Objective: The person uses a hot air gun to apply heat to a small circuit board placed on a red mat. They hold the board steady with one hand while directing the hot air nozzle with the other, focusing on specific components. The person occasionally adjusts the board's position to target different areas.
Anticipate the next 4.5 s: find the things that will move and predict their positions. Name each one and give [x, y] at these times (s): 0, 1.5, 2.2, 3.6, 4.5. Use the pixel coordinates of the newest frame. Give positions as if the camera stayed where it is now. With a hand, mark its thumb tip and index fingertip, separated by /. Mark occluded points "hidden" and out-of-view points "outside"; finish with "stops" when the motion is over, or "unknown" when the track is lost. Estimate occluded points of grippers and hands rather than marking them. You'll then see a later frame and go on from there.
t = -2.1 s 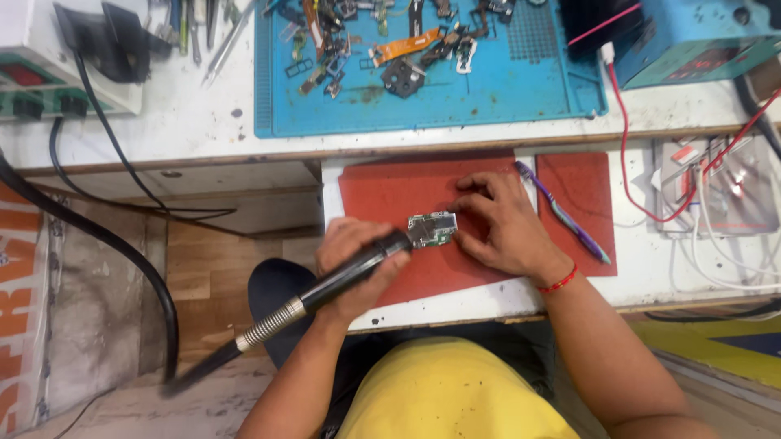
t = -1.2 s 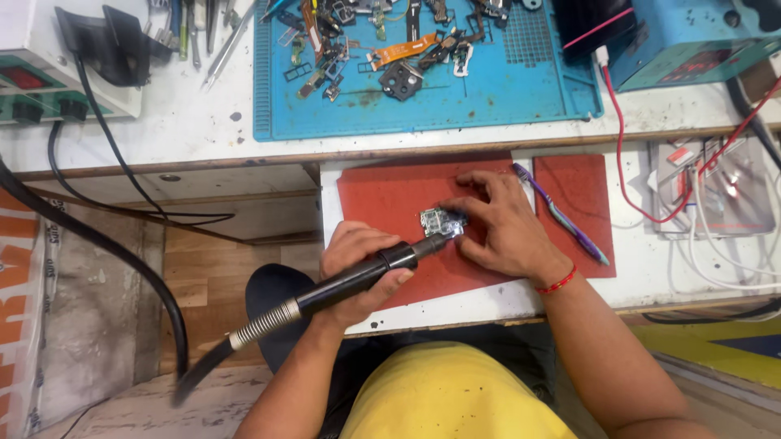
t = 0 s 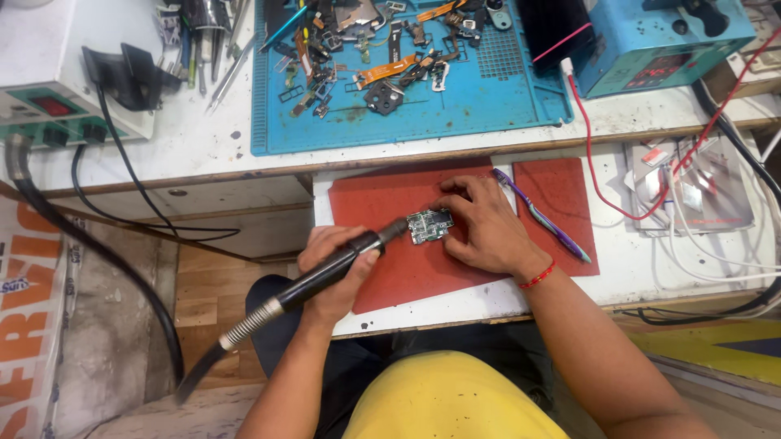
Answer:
small circuit board: [430, 226] [413, 225] [415, 226] [419, 210] [426, 215]
left hand: [379, 252]/[363, 233] [380, 236]/[358, 215] [396, 262]/[384, 238] [389, 257]/[373, 236] [387, 250]/[371, 233]

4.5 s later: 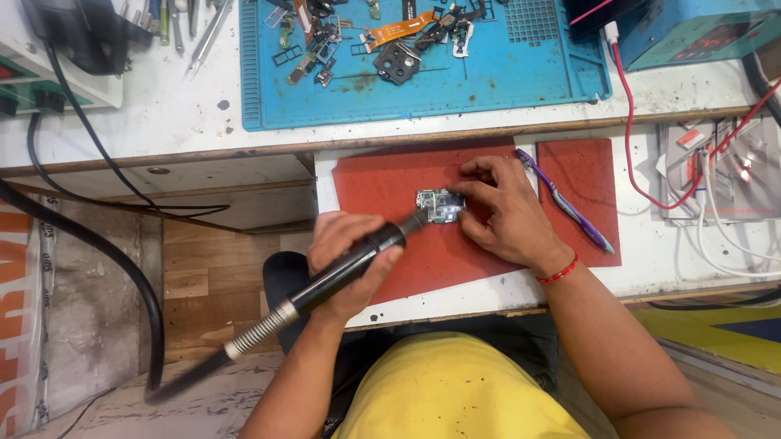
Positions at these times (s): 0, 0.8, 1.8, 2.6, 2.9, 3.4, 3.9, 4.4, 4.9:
small circuit board: [441, 206] [443, 213] [442, 213] [435, 217] [436, 222] [435, 224] [434, 211] stops
left hand: [400, 250]/[383, 230] [409, 273]/[396, 241] [398, 242]/[375, 219] [418, 277]/[404, 240] [410, 260]/[395, 230] [398, 252]/[383, 224] [401, 263]/[384, 235] [401, 263]/[384, 235] [383, 237]/[364, 222]

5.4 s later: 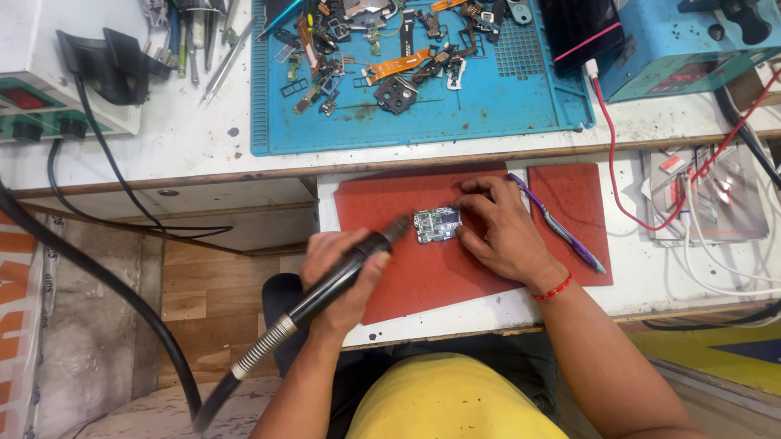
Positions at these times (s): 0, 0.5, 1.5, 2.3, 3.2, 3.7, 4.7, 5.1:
black hot air gun: [330, 285] [340, 293] [337, 292] [334, 299] [337, 302] [322, 296] stops
left hand: [388, 258]/[370, 241] [407, 282]/[394, 254] [401, 267]/[386, 248] [402, 287]/[387, 258] [404, 281]/[387, 257] [384, 259]/[369, 247] [396, 272]/[378, 250] [392, 266]/[371, 250]
right hand: [461, 230]/[458, 201] [461, 229]/[458, 203] [453, 240]/[443, 208] [456, 250]/[441, 213] [452, 250]/[435, 218] [446, 241]/[431, 210] [449, 245]/[433, 210] [451, 247]/[437, 215]

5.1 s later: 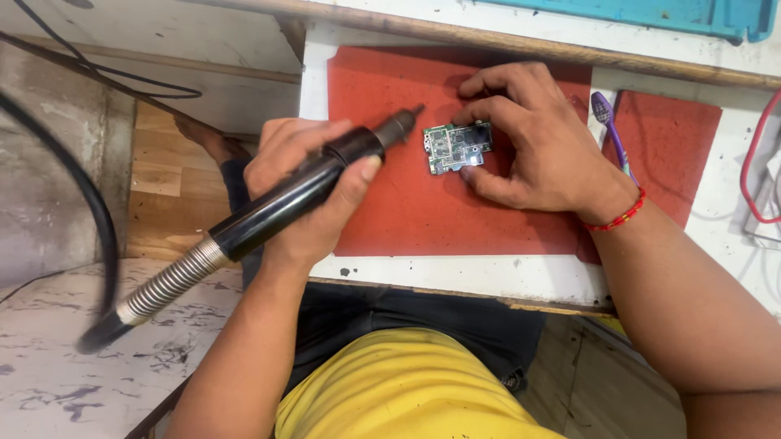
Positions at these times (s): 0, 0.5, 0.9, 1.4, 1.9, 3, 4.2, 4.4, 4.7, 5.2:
black hot air gun: [283, 202] [293, 218] [289, 207] [305, 210] [291, 208] [297, 214] [279, 216] [278, 215] [283, 204] [282, 209]
left hand: [385, 175]/[361, 147] [397, 211]/[382, 165] [388, 181]/[367, 146] [406, 200]/[389, 161] [393, 193]/[374, 153] [405, 203]/[391, 166] [381, 194]/[364, 163] [386, 198]/[371, 165] [377, 163]/[349, 133] [390, 192]/[372, 159]

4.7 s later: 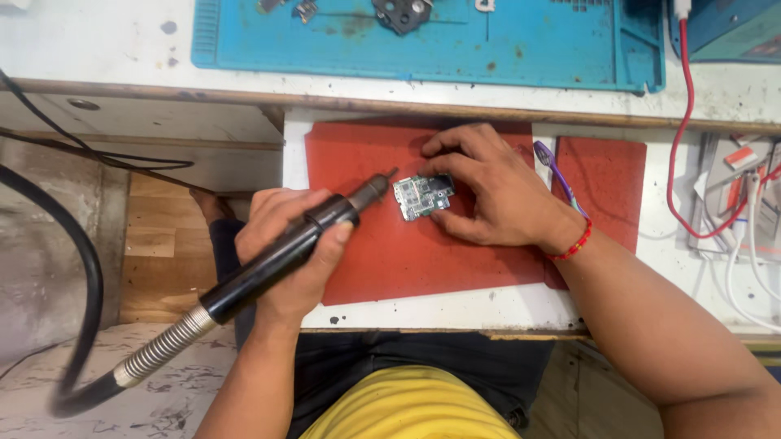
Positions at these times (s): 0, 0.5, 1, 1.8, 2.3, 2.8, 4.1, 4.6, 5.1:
black hot air gun: [269, 265] [268, 270] [276, 278] [278, 284] [271, 286] [271, 270] [271, 254] [284, 261] [295, 275]
left hand: [352, 222]/[326, 195] [366, 247]/[348, 217] [362, 238]/[342, 214] [372, 268]/[359, 233] [364, 257]/[346, 224] [355, 221]/[333, 197] [355, 217]/[329, 188] [375, 243]/[350, 203] [381, 270]/[365, 219]
right hand: [439, 217]/[428, 172] [442, 212]/[429, 169] [443, 215]/[430, 172] [438, 218]/[424, 172] [435, 215]/[423, 170] [440, 216]/[427, 171] [446, 202]/[435, 164] stops

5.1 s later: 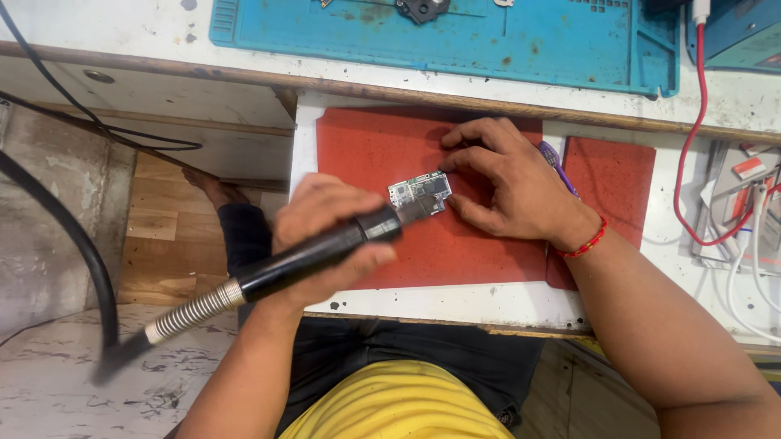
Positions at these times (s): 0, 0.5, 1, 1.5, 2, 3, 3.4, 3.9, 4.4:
black hot air gun: [305, 259] [310, 263] [264, 247] [283, 252] [291, 248] [288, 253] [280, 248] [286, 255] [289, 253]
small circuit board: [420, 193] [419, 193] [426, 192] [424, 192] [422, 184] [430, 180] stops
left hand: [392, 259]/[377, 207] [399, 264]/[384, 211] [343, 203]/[330, 189] [366, 224]/[347, 197] [381, 233]/[362, 200] [377, 246]/[365, 211] [370, 238]/[361, 210] [378, 247]/[362, 210] [377, 238]/[360, 205]

